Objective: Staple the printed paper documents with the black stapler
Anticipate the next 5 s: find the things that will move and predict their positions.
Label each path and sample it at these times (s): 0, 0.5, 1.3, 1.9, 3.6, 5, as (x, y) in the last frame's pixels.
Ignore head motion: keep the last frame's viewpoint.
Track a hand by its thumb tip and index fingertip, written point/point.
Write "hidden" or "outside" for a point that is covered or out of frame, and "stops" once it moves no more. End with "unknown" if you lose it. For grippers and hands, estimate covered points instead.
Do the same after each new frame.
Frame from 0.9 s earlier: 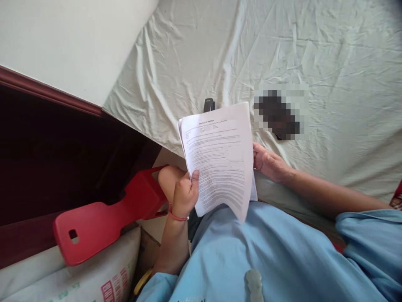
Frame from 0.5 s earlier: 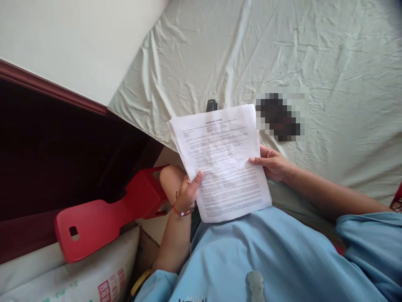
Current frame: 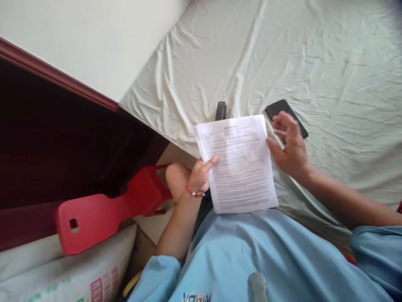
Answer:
stack of printed paper documents: (238, 164) (241, 173) (244, 179) (243, 172) hidden (232, 170)
right hand: (266, 140)/(275, 112) (225, 130)/(221, 128) (220, 131)/(227, 138) (228, 129)/(230, 135) (234, 113)/(235, 108) (248, 148)/(249, 150)

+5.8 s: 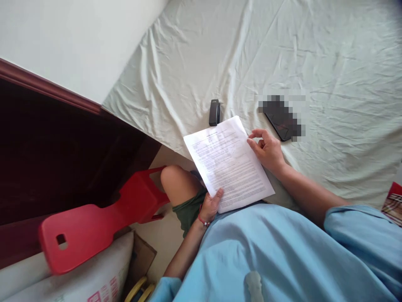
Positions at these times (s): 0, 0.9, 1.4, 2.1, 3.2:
stack of printed paper documents: (229, 164) (230, 161) (233, 157) stops

